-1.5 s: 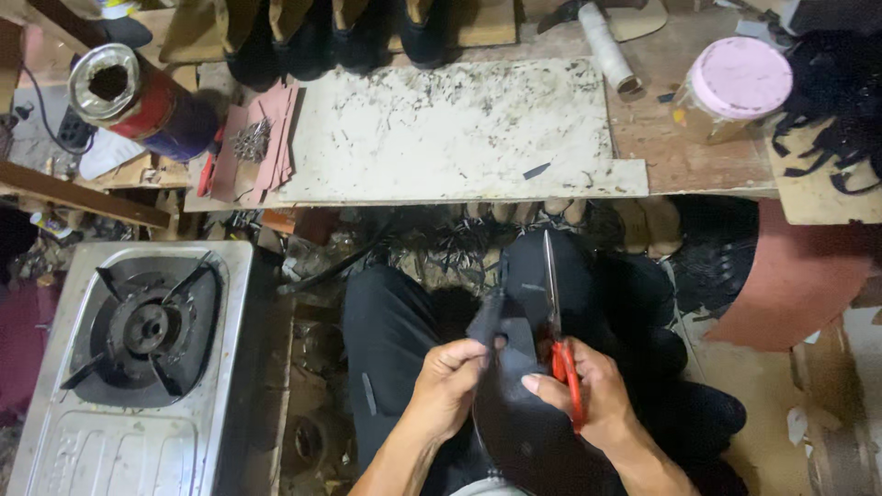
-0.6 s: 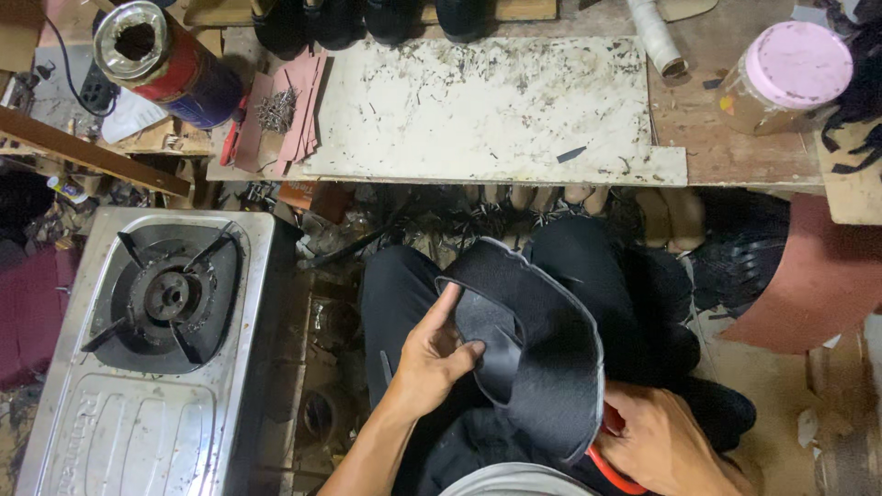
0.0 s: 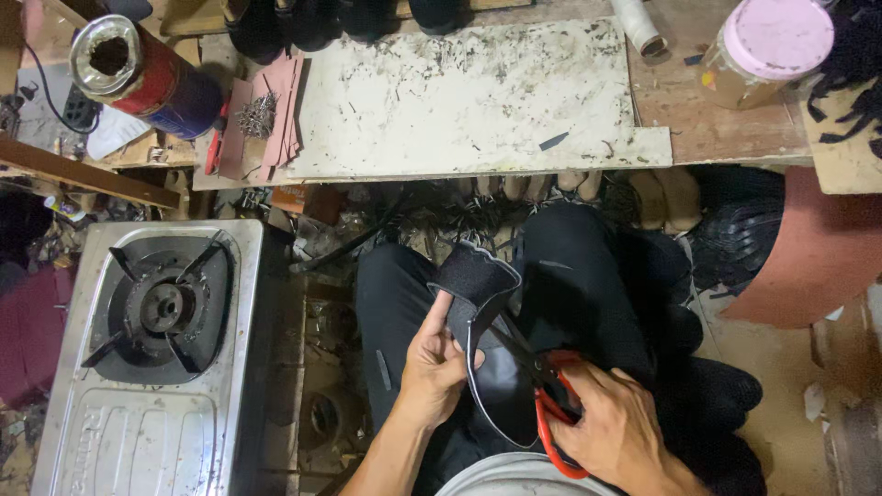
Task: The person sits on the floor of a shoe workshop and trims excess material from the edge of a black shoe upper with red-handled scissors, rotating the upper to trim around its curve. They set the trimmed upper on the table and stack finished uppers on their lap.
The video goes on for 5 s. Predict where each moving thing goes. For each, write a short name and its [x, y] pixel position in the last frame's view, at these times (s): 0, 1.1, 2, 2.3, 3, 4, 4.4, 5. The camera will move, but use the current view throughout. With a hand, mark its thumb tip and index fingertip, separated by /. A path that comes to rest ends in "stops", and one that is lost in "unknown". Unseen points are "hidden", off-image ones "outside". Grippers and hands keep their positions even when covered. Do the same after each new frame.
red-handled scissors: [540, 379] [539, 391] [560, 371] [569, 396] [559, 396] [556, 401] [560, 402] [566, 393]
black shoe upper: [485, 331] [480, 348] [498, 386] [453, 397] [481, 398] [480, 397] [474, 373] [446, 385]
left hand: [480, 357]/[453, 287] [480, 363]/[452, 293] [482, 372]/[485, 325] [467, 360]/[451, 306] [467, 368]/[459, 316] [480, 370]/[469, 316] [467, 356]/[457, 314] [460, 365]/[453, 322]
right hand: [540, 408]/[549, 362] [527, 427]/[548, 385] [544, 407]/[558, 386] [558, 434]/[566, 388] [553, 431]/[557, 378] [552, 423]/[553, 397] [548, 434]/[563, 388] [558, 416]/[565, 374]

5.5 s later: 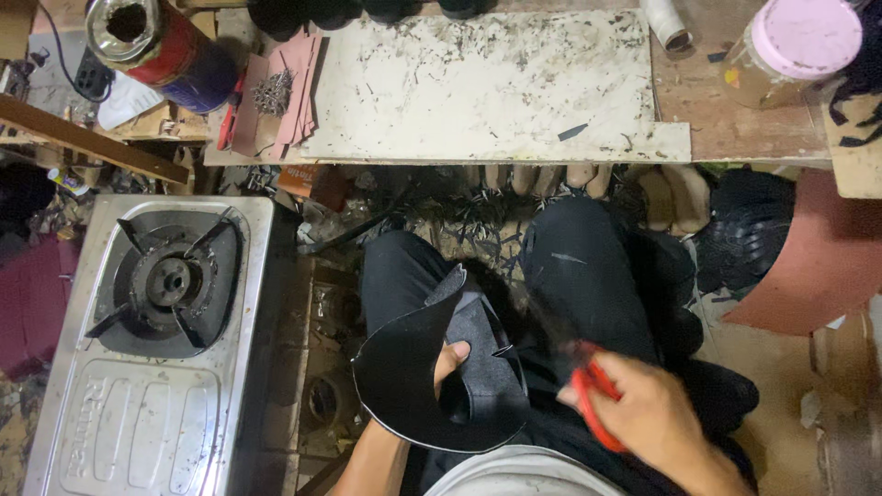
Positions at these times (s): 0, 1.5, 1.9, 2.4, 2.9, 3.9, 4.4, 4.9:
red-handled scissors: [579, 369] [628, 100] stops
black shoe upper: [441, 369] [482, 378] [505, 388] [507, 377] [506, 364] [530, 304] [519, 387] [518, 383]
left hand: [461, 353]/[451, 336] [479, 341]/[476, 305] [493, 343]/[507, 318] [390, 396]/[428, 316] [431, 376]/[436, 364] [445, 348]/[462, 335] [413, 322]/[417, 317] [418, 309]/[419, 309]
right hand: [571, 386]/[581, 360] [543, 345]/[541, 293] [546, 332]/[551, 315] [579, 316]/[581, 304] [608, 335]/[576, 310] [655, 308]/[629, 254] [632, 405]/[610, 369] [611, 428]/[606, 405]

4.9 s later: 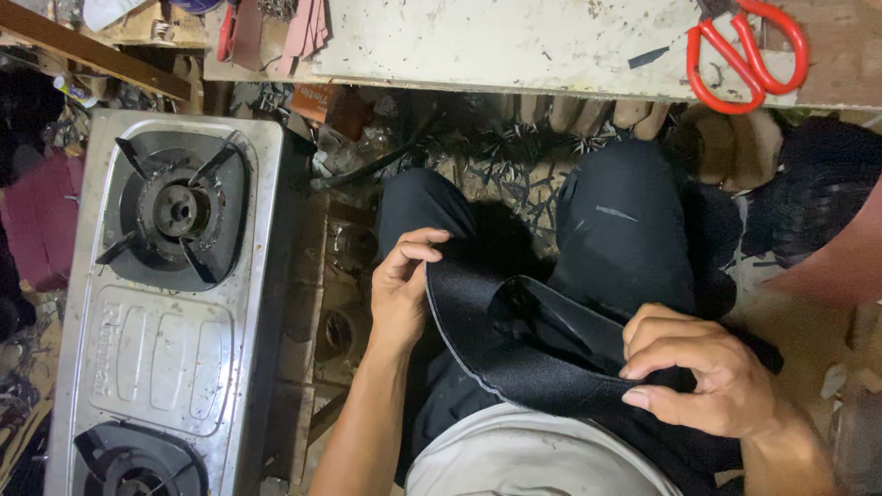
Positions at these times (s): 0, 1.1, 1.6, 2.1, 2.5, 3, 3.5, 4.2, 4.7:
black shoe upper: [537, 344] [638, 284] hidden hidden hidden hidden hidden hidden hidden
stack of black shoe uppers: hidden [610, 281] [601, 258] [601, 254] [671, 325] [617, 299] [573, 291] [580, 284] [575, 290]
left hand: [437, 258]/[437, 259] [379, 208]/[377, 197] [366, 225]/[364, 219] [384, 218]/[386, 212] [429, 238]/[433, 227] [513, 262]/[492, 202] [458, 284]/[462, 255] [482, 292]/[497, 268] [474, 292]/[508, 240]
right hand: [631, 400]/[629, 378] [623, 303]/[635, 301] [582, 284]/[635, 268] [604, 265]/[632, 271] [723, 373]/[705, 360] [718, 307]/[689, 291] [678, 273]/[645, 260] [683, 280]/[643, 262] [680, 289]/[632, 265]

